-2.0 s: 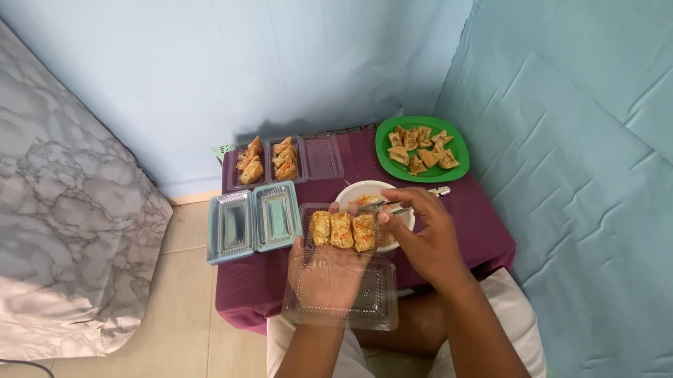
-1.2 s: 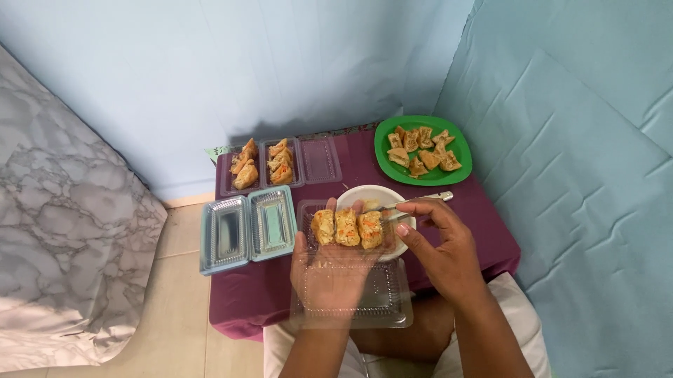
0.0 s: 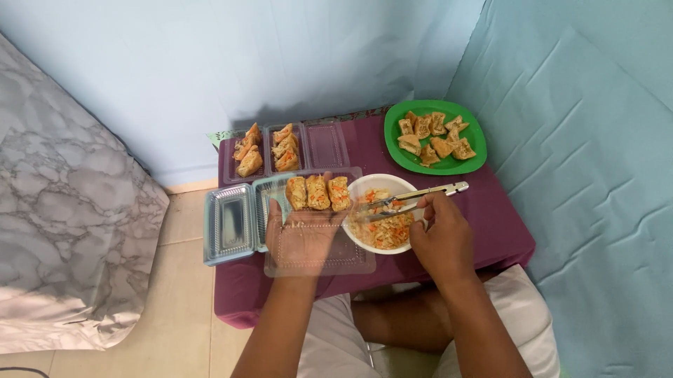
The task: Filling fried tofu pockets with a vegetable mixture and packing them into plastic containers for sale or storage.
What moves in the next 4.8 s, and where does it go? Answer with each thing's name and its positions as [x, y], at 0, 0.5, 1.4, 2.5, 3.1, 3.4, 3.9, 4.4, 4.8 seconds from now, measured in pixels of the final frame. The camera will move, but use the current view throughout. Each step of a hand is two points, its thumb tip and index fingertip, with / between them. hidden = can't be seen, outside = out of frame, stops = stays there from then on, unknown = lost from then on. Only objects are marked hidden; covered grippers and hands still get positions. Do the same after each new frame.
clear plastic clamshell container with three stuffed tofu pieces: [319, 217] [329, 192] [334, 192] [340, 197] stops
left hand: [268, 200]/[302, 172] [285, 164]/[293, 144] [290, 156]/[330, 145] [314, 158]/[349, 158] [301, 164]/[334, 147] [299, 172]/[335, 156] [299, 164]/[339, 150] [295, 164]/[336, 148] [297, 169]/[339, 156]
right hand: [421, 225]/[422, 210] [430, 196]/[433, 186] [355, 166]/[349, 139] [327, 157]/[326, 151] [321, 189]/[319, 174] [316, 194]/[320, 182] [340, 177]/[341, 175] [374, 188]/[372, 181] [326, 199]/[326, 183]

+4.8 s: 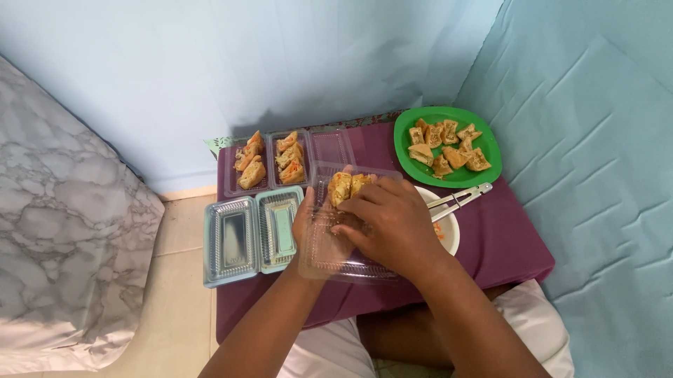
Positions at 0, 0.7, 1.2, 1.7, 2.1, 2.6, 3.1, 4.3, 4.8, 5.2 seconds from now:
right hand: [340, 227]/[341, 209] [382, 209]/[382, 207] [390, 218]/[386, 213] [349, 218]/[348, 213] [402, 217]/[395, 211] [396, 210]/[386, 202] [369, 208]/[361, 218] [415, 208]/[405, 200] [407, 215]/[401, 173] [402, 208]/[378, 176]

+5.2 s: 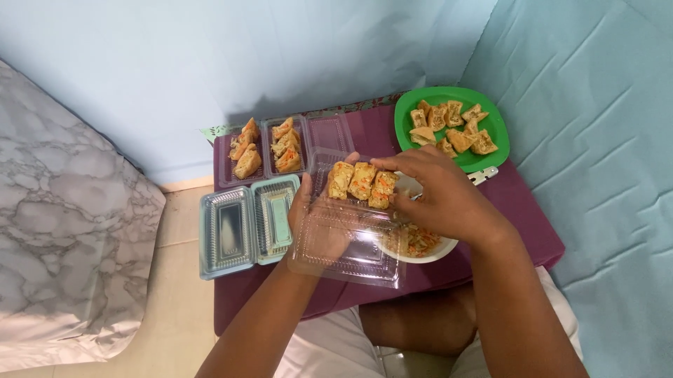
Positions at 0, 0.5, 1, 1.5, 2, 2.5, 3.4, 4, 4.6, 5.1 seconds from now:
left hand: [300, 171]/[353, 155] [316, 160]/[366, 154] [295, 168]/[356, 154] [303, 179]/[344, 167] [305, 174]/[350, 158] [302, 181]/[345, 167] [309, 173]/[350, 184] [302, 174]/[356, 159] [295, 170]/[350, 153] [297, 176]/[326, 184]
right hand: [403, 197]/[377, 164] [389, 193]/[372, 167] [387, 195]/[369, 161] [380, 202]/[363, 159] [375, 201]/[356, 164] [359, 203]/[343, 167] [351, 193]/[332, 164] [371, 198]/[351, 155] [393, 188]/[393, 174] [452, 206]/[455, 156]

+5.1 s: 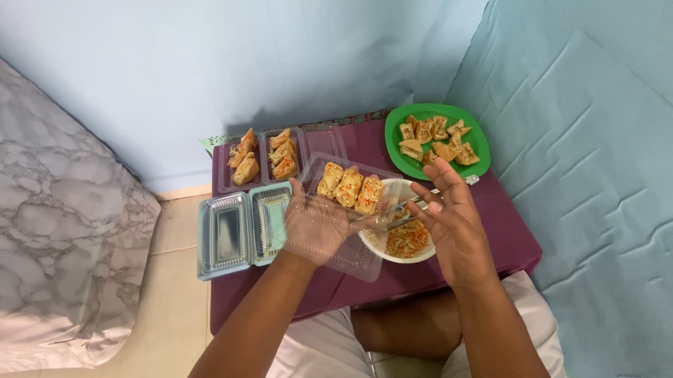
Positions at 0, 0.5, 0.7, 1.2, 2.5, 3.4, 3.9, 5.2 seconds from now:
clear plastic clamshell container with three stuffed tofu pieces: [338, 213] [326, 247] [324, 267] [350, 276] [325, 241] [332, 250] [325, 259] [382, 266]
left hand: [293, 181]/[320, 187] [272, 197]/[323, 213] [268, 233]/[337, 217] [307, 233]/[353, 230] [315, 244]/[359, 214] [302, 267]/[359, 252] [278, 284]/[329, 252] [326, 290]/[388, 258]
right hand: [433, 204]/[436, 161] [435, 223]/[411, 187] [418, 236]/[391, 201] [416, 248]/[394, 219] [430, 268]/[417, 218] [400, 236]/[398, 212] [398, 271]/[400, 240] [450, 322]/[456, 274]

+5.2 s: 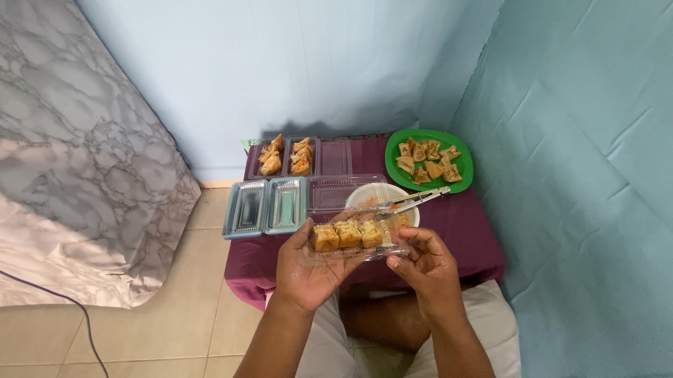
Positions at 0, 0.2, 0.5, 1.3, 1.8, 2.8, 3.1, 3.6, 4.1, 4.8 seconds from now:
clear plastic clamshell container with three stuffed tofu pieces: [349, 216] [353, 209] [352, 201] [333, 195] [327, 180] [330, 181] [330, 184] [333, 190] [331, 190] [337, 203]
left hand: [309, 220]/[353, 210] [317, 216]/[358, 209] [324, 206]/[362, 195] [328, 194]/[356, 190] [323, 185]/[344, 175] [330, 188]/[344, 176] [328, 191]/[339, 178] [332, 192]/[339, 177] [331, 191]/[335, 174] [313, 194]/[327, 180]
right hand: [392, 265]/[401, 234] [401, 253]/[411, 223] [407, 224]/[414, 203] [400, 200]/[405, 188] [365, 224]/[378, 190] [361, 210]/[374, 179] [358, 212]/[373, 179] [363, 211]/[373, 183] [358, 215]/[379, 185] [353, 221]/[382, 181]

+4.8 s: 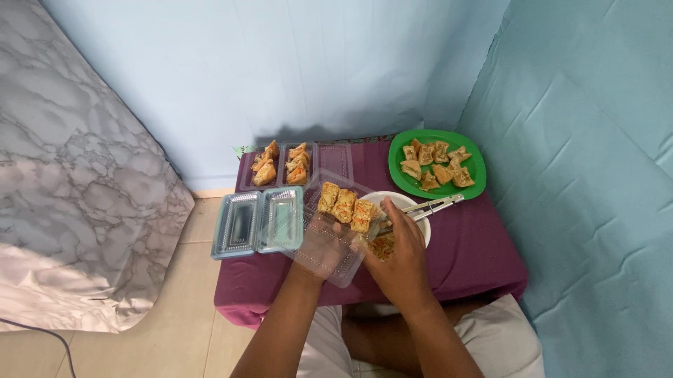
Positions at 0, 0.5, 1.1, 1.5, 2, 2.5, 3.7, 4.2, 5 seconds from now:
clear plastic clamshell container with three stuffed tofu pieces: [336, 225] [343, 227] [360, 224] [342, 231] [330, 224] [317, 215] [317, 210] [312, 194] [328, 159]
left hand: [309, 213]/[324, 198] [325, 217]/[332, 193] [323, 226]/[333, 193] [314, 214]/[329, 197] [319, 209]/[341, 195] [312, 208]/[334, 198] [313, 211]/[327, 194] [298, 200]/[325, 183] [285, 161]/[331, 149]
right hand: [355, 246]/[388, 200] [379, 235]/[387, 195] [385, 229]/[392, 190] [369, 239]/[402, 181] [347, 240]/[381, 196] [339, 250]/[361, 218] [337, 249]/[343, 178] [367, 182]/[388, 150] [374, 158]/[382, 142]

